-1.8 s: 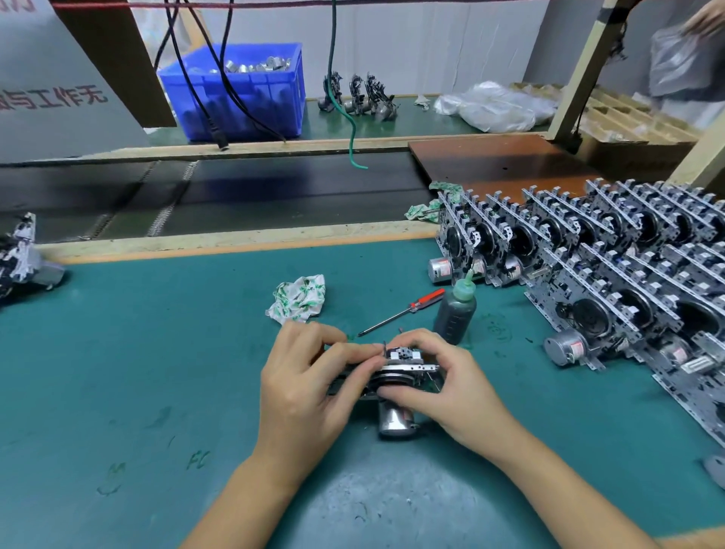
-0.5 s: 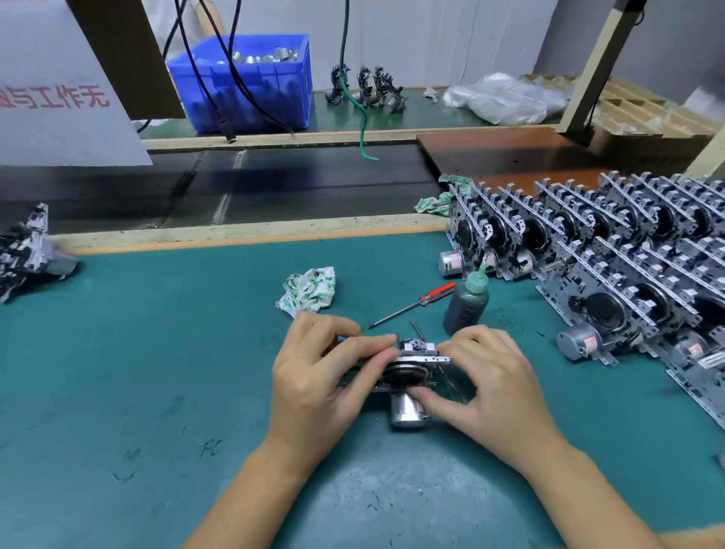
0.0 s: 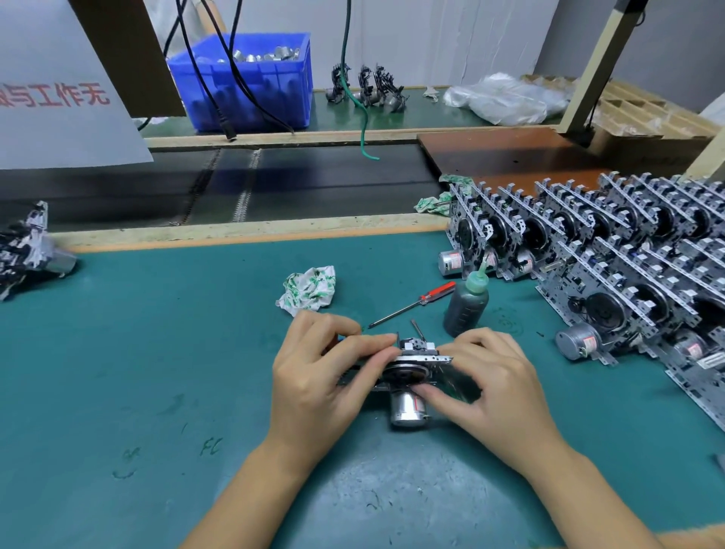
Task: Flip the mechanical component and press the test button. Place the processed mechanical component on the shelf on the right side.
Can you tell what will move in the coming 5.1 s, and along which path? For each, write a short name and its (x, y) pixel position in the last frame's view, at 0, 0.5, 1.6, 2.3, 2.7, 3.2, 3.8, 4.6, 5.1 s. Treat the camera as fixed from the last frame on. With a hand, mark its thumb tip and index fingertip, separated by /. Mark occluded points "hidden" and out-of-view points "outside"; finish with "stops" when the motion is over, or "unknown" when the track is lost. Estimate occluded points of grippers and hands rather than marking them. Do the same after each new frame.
metal cassette mechanism with motor: (397, 376) (398, 375) (398, 374) (396, 373) (390, 376) (479, 395) (556, 313) stops
left hand: (383, 331)/(382, 328) (381, 332)/(381, 331) (385, 332)/(384, 331) (385, 333)/(385, 332) (370, 340)/(370, 331) (464, 330)/(454, 321) (554, 239)/(550, 248) (340, 331)/(343, 328) outside
right hand: (415, 380)/(425, 363) (393, 380)/(395, 342) (408, 380)/(408, 330) (418, 381)/(441, 377) (388, 348)/(417, 339) (483, 356)/(547, 378) (552, 279)/(605, 310) (329, 330)/(339, 326) outside

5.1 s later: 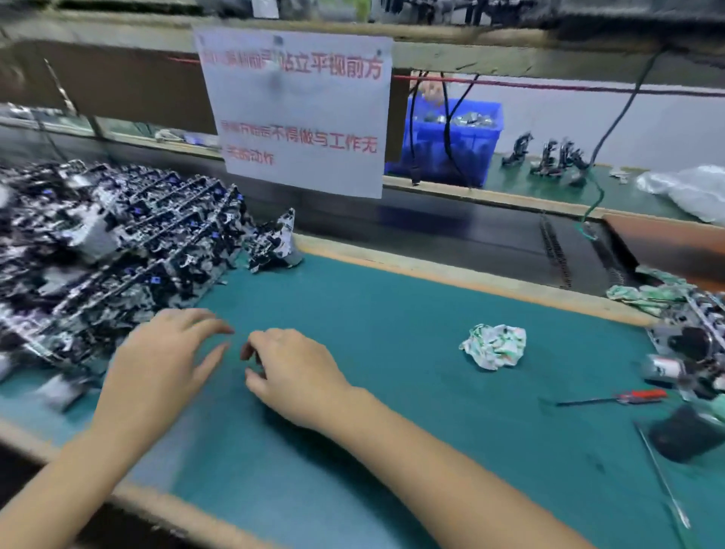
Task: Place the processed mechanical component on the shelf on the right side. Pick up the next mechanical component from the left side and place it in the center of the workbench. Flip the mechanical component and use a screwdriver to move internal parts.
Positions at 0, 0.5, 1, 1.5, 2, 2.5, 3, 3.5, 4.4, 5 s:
metal cassette mechanism with motor: hidden (123, 322) (303, 345) (607, 456) (614, 469) (619, 471) (622, 473) (598, 473) (556, 413) (544, 427)
green-handled screwdriver: (673, 500) (673, 500) (673, 500) (673, 500) (673, 500) (673, 500) (673, 500) (673, 500) (673, 500) (640, 447)
left hand: (225, 348)/(222, 341) (131, 309)/(103, 299) (284, 384)/(286, 344) (593, 506)/(606, 464) (595, 532)/(586, 389) (591, 537)/(585, 382) (601, 548)/(603, 393) (581, 537)/(596, 396) (536, 342)/(603, 395) (517, 346)/(597, 413)
right hand: (248, 363)/(245, 346) (130, 278)/(112, 268) (321, 336)/(318, 322) (632, 488)/(643, 502) (687, 488)/(669, 489) (707, 482)/(685, 487) (709, 479)/(683, 478) (597, 548)/(591, 392) (581, 453)/(592, 454) (627, 438)/(617, 441)

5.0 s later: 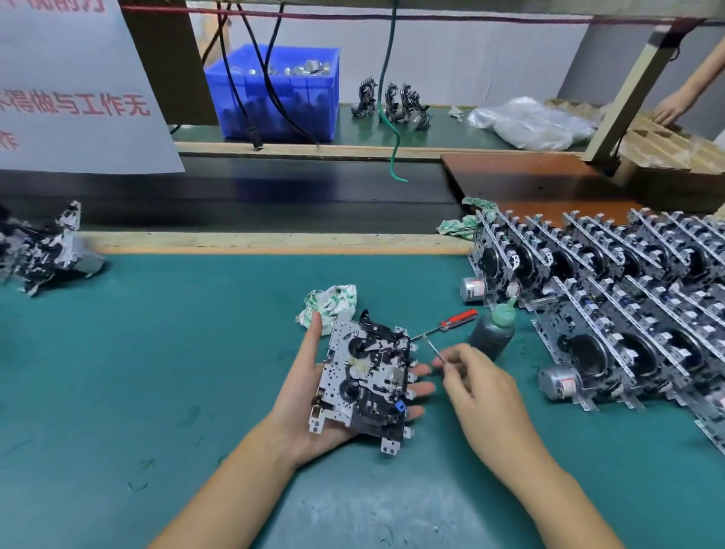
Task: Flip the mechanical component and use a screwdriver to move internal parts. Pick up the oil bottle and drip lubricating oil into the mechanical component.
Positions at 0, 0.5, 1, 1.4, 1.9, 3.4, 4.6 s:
green-handled screwdriver: (450, 368) (457, 427) (460, 438) (464, 441) (464, 442) (471, 404) (471, 404)
dark oil bottle with green nozzle: (492, 334) (492, 334) (492, 334) (492, 334) (492, 334) (492, 334) (495, 349)
left hand: (327, 307)/(413, 349) (345, 325)/(402, 360) (350, 321)/(412, 361) (349, 322)/(408, 360) (352, 326)/(405, 359) (326, 320)/(395, 343) (361, 333)/(417, 362)
right hand: (442, 362)/(435, 367) (403, 378)/(421, 421) (402, 392)/(428, 440) (404, 395)/(433, 448) (405, 391)/(450, 443) (488, 331)/(532, 314) (504, 321)/(483, 344)

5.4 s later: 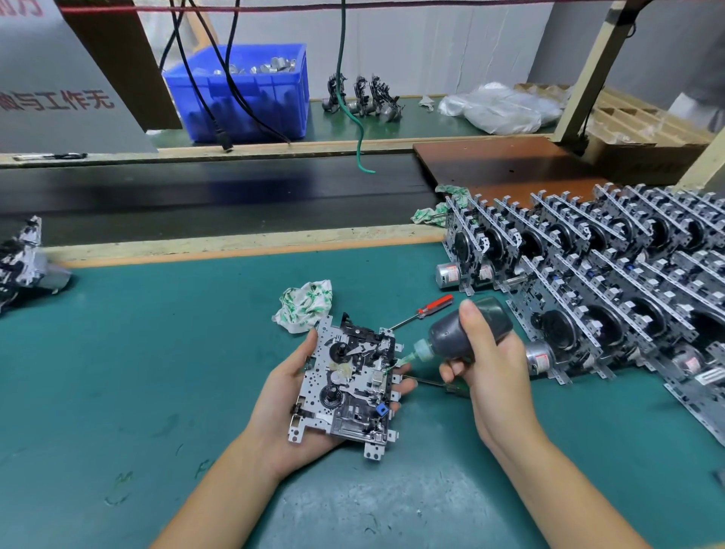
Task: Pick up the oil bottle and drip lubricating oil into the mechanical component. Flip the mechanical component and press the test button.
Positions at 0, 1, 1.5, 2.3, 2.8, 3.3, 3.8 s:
metal cassette mechanism with motor: (347, 384) (349, 386) (370, 433) (377, 418) (376, 411) (384, 423) (377, 424)
dark oil bottle with green nozzle: (462, 333) (479, 342) stops
left hand: (330, 330)/(391, 350) (316, 313)/(402, 356) (350, 327)/(388, 411) (381, 479)/(303, 492) (390, 472)/(313, 476) (389, 511)/(318, 497) (380, 482)/(302, 500)
right hand: (466, 305)/(454, 327) (463, 312)/(509, 287) (420, 458)/(439, 404) (405, 458)/(453, 443) (400, 454)/(450, 449) (404, 472)/(460, 444) (403, 478)/(456, 454)

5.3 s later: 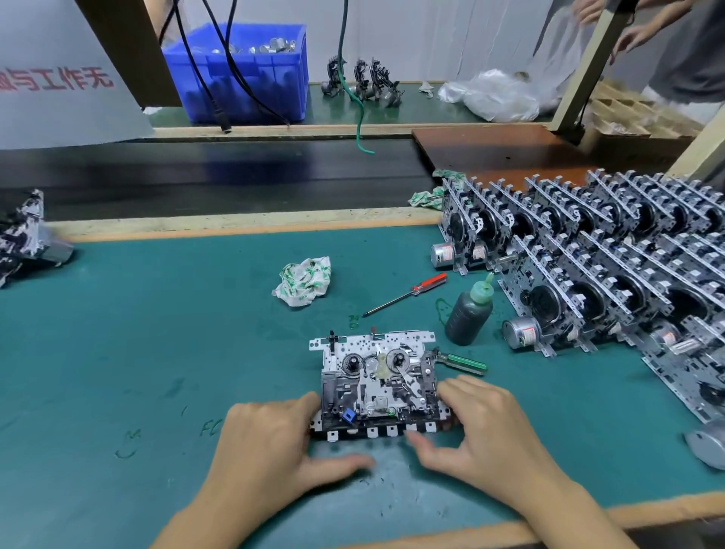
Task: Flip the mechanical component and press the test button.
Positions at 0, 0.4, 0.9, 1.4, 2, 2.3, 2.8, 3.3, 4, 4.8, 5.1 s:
metal cassette mechanism with motor: (377, 384) (378, 380) (377, 384) (377, 386) (377, 391) (358, 375) (354, 364) (360, 365) stops
left hand: (374, 448)/(302, 437) (383, 458)/(304, 430) (378, 442)/(309, 434) (380, 456)/(301, 444) (363, 425)/(304, 443) (299, 337)/(293, 390) (318, 307)/(295, 334) (366, 339)/(368, 333) (353, 336)/(364, 328) (355, 338)/(365, 328) (356, 338)/(369, 331)
right hand: (404, 434)/(453, 423) (401, 430)/(451, 421) (406, 426)/(448, 426) (404, 439)/(454, 424) (405, 420)/(461, 421) (397, 355)/(418, 421) (390, 339)/(431, 377) (361, 375)/(368, 341) (352, 374)/(362, 345) (357, 378)/(375, 347) (358, 376)/(376, 347)

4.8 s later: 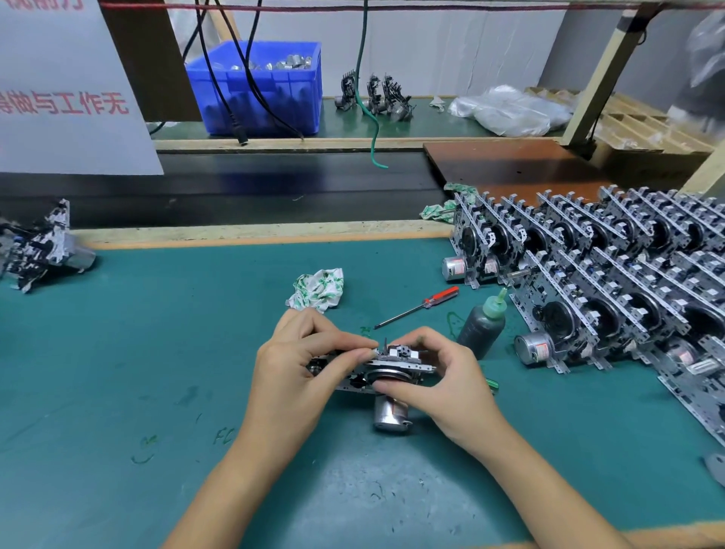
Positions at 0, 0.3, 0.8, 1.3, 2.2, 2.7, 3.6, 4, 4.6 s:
metal cassette mechanism with motor: (375, 377) (376, 376) (375, 375) (375, 374) (378, 377) (377, 377) (376, 376) (376, 376) (390, 388)
left hand: (370, 351)/(380, 341) (371, 351)/(384, 345) (368, 351)/(378, 330) (369, 351)/(382, 346) (371, 350)/(383, 343) (371, 351)/(383, 343) (370, 348)/(383, 342) (373, 350)/(383, 344) (367, 355)/(368, 353)
right hand: (370, 391)/(388, 360) (371, 389)/(389, 360) (412, 365)/(416, 347) (388, 388)/(396, 327) (387, 390)/(392, 333) (378, 389)/(386, 354) (407, 385)/(418, 378) (403, 389)/(419, 372) (374, 368)/(420, 360)

